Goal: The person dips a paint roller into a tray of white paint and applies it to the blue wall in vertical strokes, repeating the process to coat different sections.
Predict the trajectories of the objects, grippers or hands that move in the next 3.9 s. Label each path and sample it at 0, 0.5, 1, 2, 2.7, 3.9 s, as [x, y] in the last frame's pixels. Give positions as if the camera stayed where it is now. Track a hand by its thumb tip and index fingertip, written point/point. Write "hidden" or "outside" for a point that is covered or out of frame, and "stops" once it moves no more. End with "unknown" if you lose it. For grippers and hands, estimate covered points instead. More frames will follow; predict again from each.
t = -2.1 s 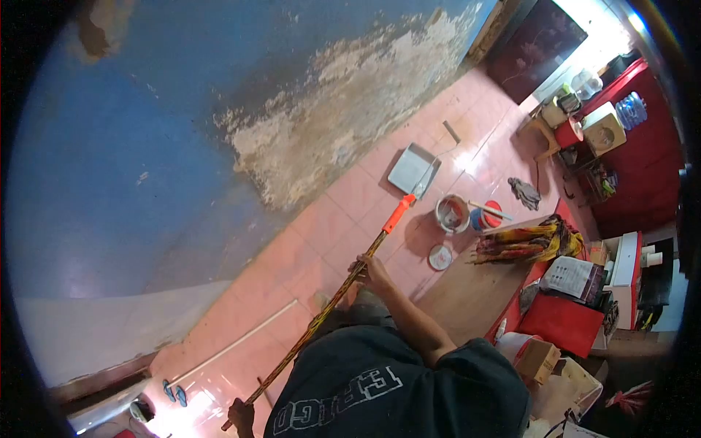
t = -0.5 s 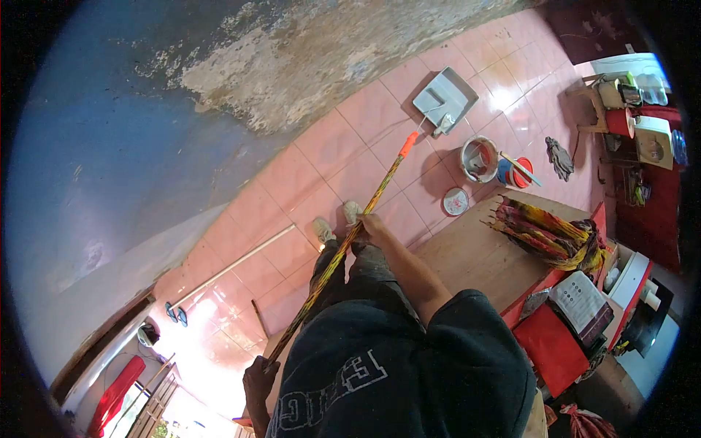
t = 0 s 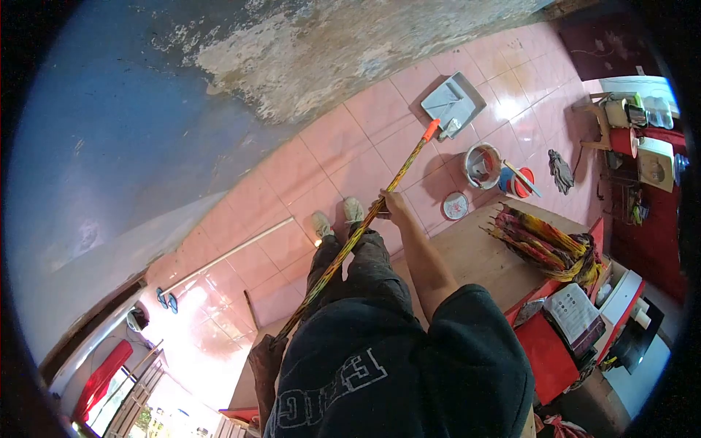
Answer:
paint roller with orange handle on yellow-black pole: [376, 207] [379, 209] [374, 218] [368, 229] [370, 227] [379, 215]
left hand: [284, 342]/[274, 347] [287, 341]/[276, 343] [281, 355]/[273, 362] [260, 371]/[258, 384] [262, 367]/[262, 377] [266, 345]/[267, 355]
right hand: [381, 189]/[377, 196] [384, 189]/[381, 197] [373, 207]/[369, 215] [360, 232]/[356, 240] [361, 229]/[357, 236] [381, 198]/[376, 208]

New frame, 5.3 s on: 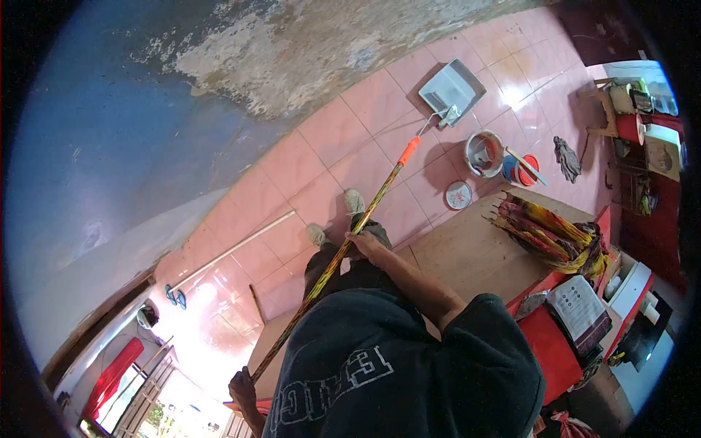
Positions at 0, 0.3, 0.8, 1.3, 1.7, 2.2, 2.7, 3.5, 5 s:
paint roller with orange handle on yellow-black pole: [361, 221] [352, 225] [356, 207] [359, 211] [350, 230] [347, 229] [349, 214] [347, 215] [319, 234]
left hand: [244, 368]/[247, 380] [243, 372]/[247, 383] [256, 335]/[256, 345] [257, 336]/[257, 347] [246, 357]/[248, 369] [248, 353]/[248, 362] [252, 335]/[252, 345] [248, 337]/[247, 347] [213, 342]/[218, 344]
right hand: [346, 234]/[346, 242] [339, 234]/[339, 242] [365, 185]/[363, 194] [367, 189]/[365, 198] [352, 218]/[351, 227] [346, 220]/[346, 227] [362, 191]/[358, 202] [356, 197]/[354, 206] [279, 276]/[287, 268]

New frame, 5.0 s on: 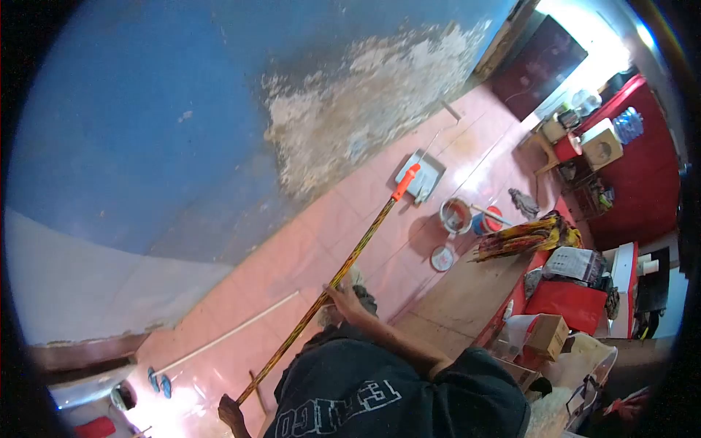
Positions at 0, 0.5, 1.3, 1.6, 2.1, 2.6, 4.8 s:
paint roller with orange handle on yellow-black pole: [353, 257] [448, 81] [433, 15] outside outside outside hidden
left hand: [227, 397]/[231, 402] [270, 307]/[282, 313] [470, 118]/[447, 84] [499, 66]/[469, 33] [478, 69]/[452, 46] [473, 54]/[449, 35] unknown
right hand: [326, 285]/[329, 285] [375, 207]/[365, 209] [395, 200]/[389, 187] [420, 225]/[409, 222] [422, 230]/[415, 230] [432, 222]/[425, 221] unknown

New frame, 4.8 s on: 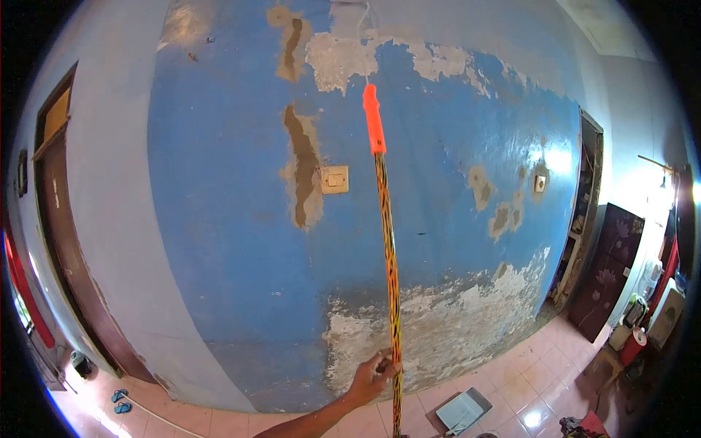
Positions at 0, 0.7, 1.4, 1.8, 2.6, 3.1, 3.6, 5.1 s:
paint roller with orange handle on yellow-black pole: hidden [406, 159] [403, 97] [401, 163] [394, 190] [391, 203] [388, 237] [370, 116]

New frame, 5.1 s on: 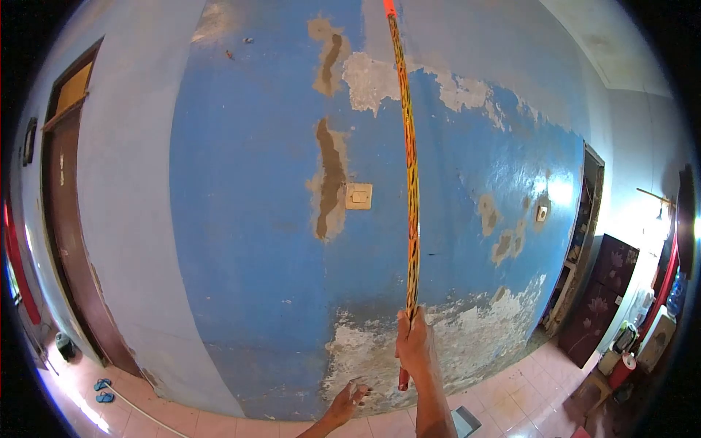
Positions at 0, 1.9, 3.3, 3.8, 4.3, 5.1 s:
paint roller with orange handle on yellow-black pole: [411, 142] [388, 253] hidden [417, 246] [410, 283] [423, 239]
left hand: [363, 386]/[355, 384] [403, 368]/[404, 363] unknown
right hand: [403, 319]/[409, 323] outside unknown

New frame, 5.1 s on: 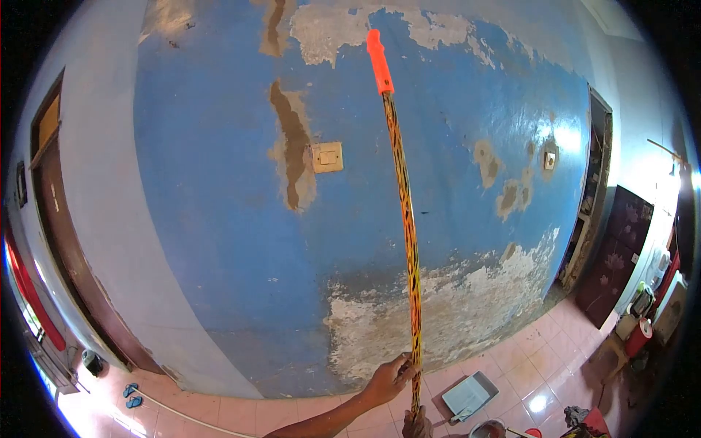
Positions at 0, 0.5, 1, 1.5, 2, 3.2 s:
paint roller with orange handle on yellow-black pole: [405, 197] [408, 170] [410, 130] [412, 169] [412, 103] [433, 142]

